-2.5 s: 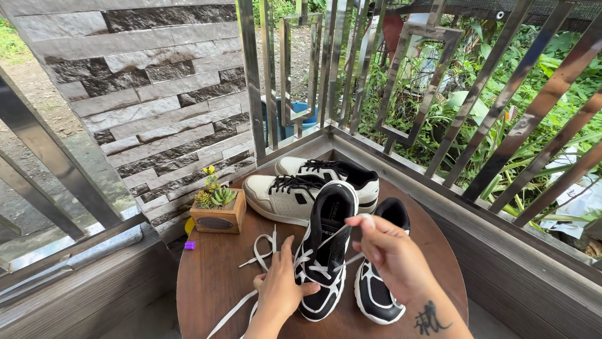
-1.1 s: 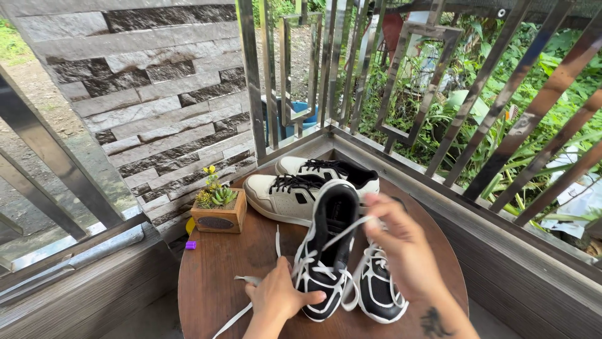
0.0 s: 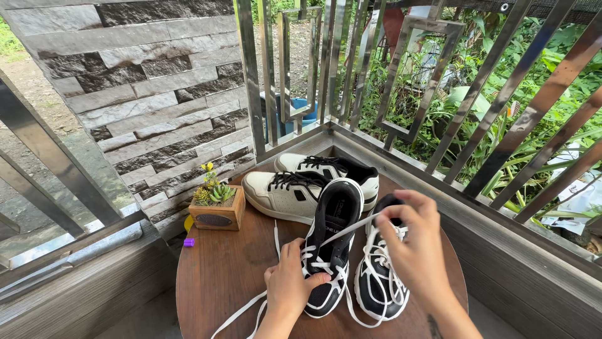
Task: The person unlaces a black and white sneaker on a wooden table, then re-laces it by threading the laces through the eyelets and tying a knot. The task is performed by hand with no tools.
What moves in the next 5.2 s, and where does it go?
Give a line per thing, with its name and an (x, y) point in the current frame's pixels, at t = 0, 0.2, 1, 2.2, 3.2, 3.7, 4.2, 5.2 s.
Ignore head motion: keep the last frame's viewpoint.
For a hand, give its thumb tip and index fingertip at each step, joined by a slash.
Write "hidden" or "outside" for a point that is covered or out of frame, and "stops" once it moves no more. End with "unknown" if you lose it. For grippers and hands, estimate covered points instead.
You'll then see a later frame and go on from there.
white shoelace: (346, 232) (346, 239) (325, 267) (315, 263) (308, 253) (319, 252) (324, 261) (328, 274)
left hand: (329, 278)/(301, 240) (332, 281)/(304, 241) (330, 279)/(303, 244) (296, 259)/(298, 252) (293, 246)/(292, 238) (297, 243)/(295, 243) (310, 253)/(312, 248) (325, 265)/(325, 259)
right hand: (380, 220)/(384, 218) (370, 233)/(371, 217) (401, 219)/(396, 211) (338, 249)/(339, 229) (338, 252)/(341, 216) stops

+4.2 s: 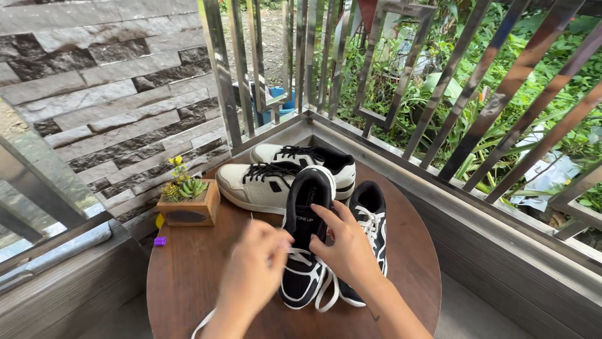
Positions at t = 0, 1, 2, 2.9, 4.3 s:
black and white sneaker: (307, 235) (309, 234) (303, 227) (311, 228) (282, 226)
white shoelace: (299, 253) (304, 266) (276, 259) (282, 257) (308, 233)
left hand: (285, 246)/(287, 240) (302, 257)/(301, 251) (293, 283)/(267, 230) (309, 283)/(275, 232) (298, 256)/(250, 230)
right hand: (313, 241)/(314, 204) (316, 244)/(316, 206) (290, 261)/(297, 255) (294, 256)/(301, 253) (360, 213)/(349, 224)

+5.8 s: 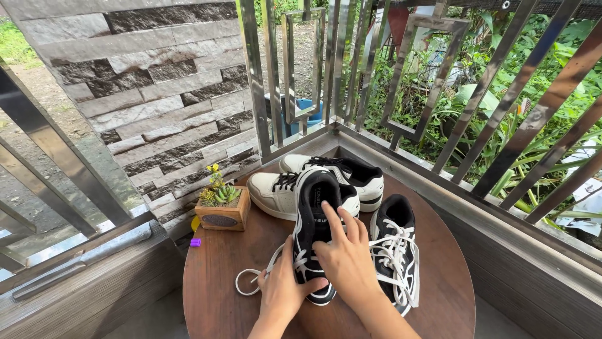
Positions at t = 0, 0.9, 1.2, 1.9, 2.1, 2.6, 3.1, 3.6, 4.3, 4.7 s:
white shoelace: (303, 260) (308, 261) (314, 259) (332, 252) (351, 244) (369, 237) (368, 247) (380, 233) (342, 250) (350, 250)
right hand: (319, 253)/(320, 252) (320, 264)/(320, 251) (322, 256)/(324, 257) (354, 240)/(353, 230) (320, 256)/(323, 252) (438, 211)/(441, 209) (322, 257)/(326, 255) (454, 204)/(459, 205) (350, 243)/(354, 241) (368, 249)/(366, 234)

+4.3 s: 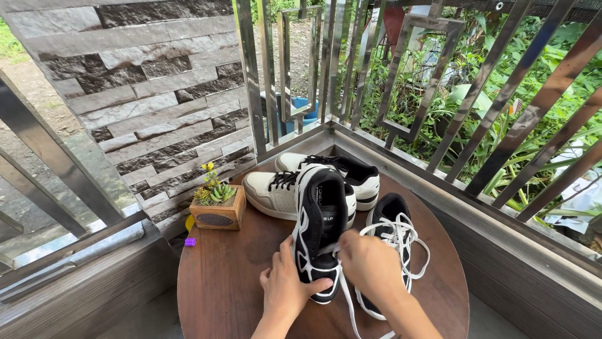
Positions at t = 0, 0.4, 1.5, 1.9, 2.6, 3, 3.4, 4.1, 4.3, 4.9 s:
white shoelace: (339, 250) (347, 249) (350, 244) (352, 236) (415, 254) (414, 253) (377, 259) (334, 264) (329, 255) (345, 266)
left hand: (330, 285)/(290, 237) (327, 284)/(289, 239) (329, 283)/(289, 238) (330, 284)/(290, 238) (331, 284)/(291, 238) (331, 285)/(288, 239) (323, 282)/(280, 232) (326, 258)/(325, 250) (326, 256)/(326, 250) (327, 261)/(328, 249)
right hand: (347, 243)/(351, 240) (365, 249)/(363, 233) (356, 253)/(347, 227) (385, 219)/(378, 217) (340, 254)/(328, 243) (346, 218)/(343, 213) (365, 226)/(361, 226) (333, 266)/(339, 246) (331, 264)/(331, 252) (344, 260)/(349, 261)

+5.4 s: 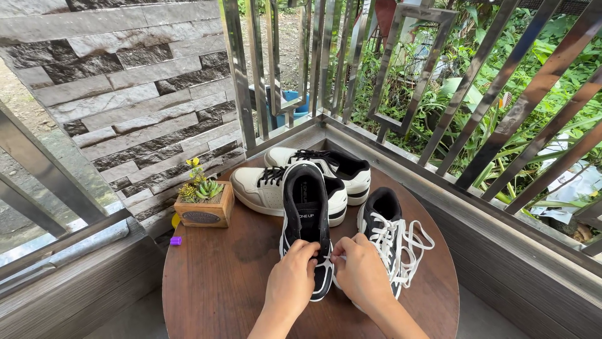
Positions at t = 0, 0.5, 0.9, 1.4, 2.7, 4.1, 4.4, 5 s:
white shoelace: (329, 262) (372, 251) (373, 248) (313, 252) (318, 258) (300, 266) (300, 266) (302, 261)
left hand: (315, 260)/(318, 248) (309, 263)/(318, 247) (308, 253)/(313, 251) (281, 250)/(286, 244) (286, 247)/(289, 240) (285, 257)/(284, 253) (287, 258)/(286, 253) (283, 252)/(276, 255)
right hand: (335, 259)/(338, 254) (326, 257)/(334, 254) (321, 264)/(314, 236) (344, 251)/(328, 238) (317, 241)/(316, 234) (305, 251)/(299, 249) (308, 251)/(300, 249) (313, 294)/(306, 240)

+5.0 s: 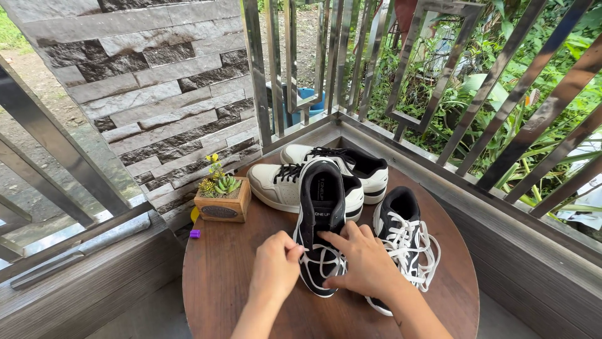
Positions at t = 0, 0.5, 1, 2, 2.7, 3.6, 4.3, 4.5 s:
white shoelace: (318, 254) (250, 240) (317, 249) (306, 249) (310, 250) (348, 267) (364, 208) (371, 205)
left hand: (299, 245)/(293, 247) (141, 224)/(127, 227) (308, 249)/(301, 245) (302, 252)/(293, 238) (295, 252)/(293, 251) (347, 253)/(350, 250) (283, 204)/(286, 219) (307, 218)/(305, 217)
right hand: (329, 287)/(322, 234) (319, 284)/(318, 235) (327, 276)/(321, 237) (326, 274)/(323, 238) (325, 275)/(324, 239) (331, 269)/(321, 242) (453, 184)/(441, 211) (470, 178)/(449, 199)

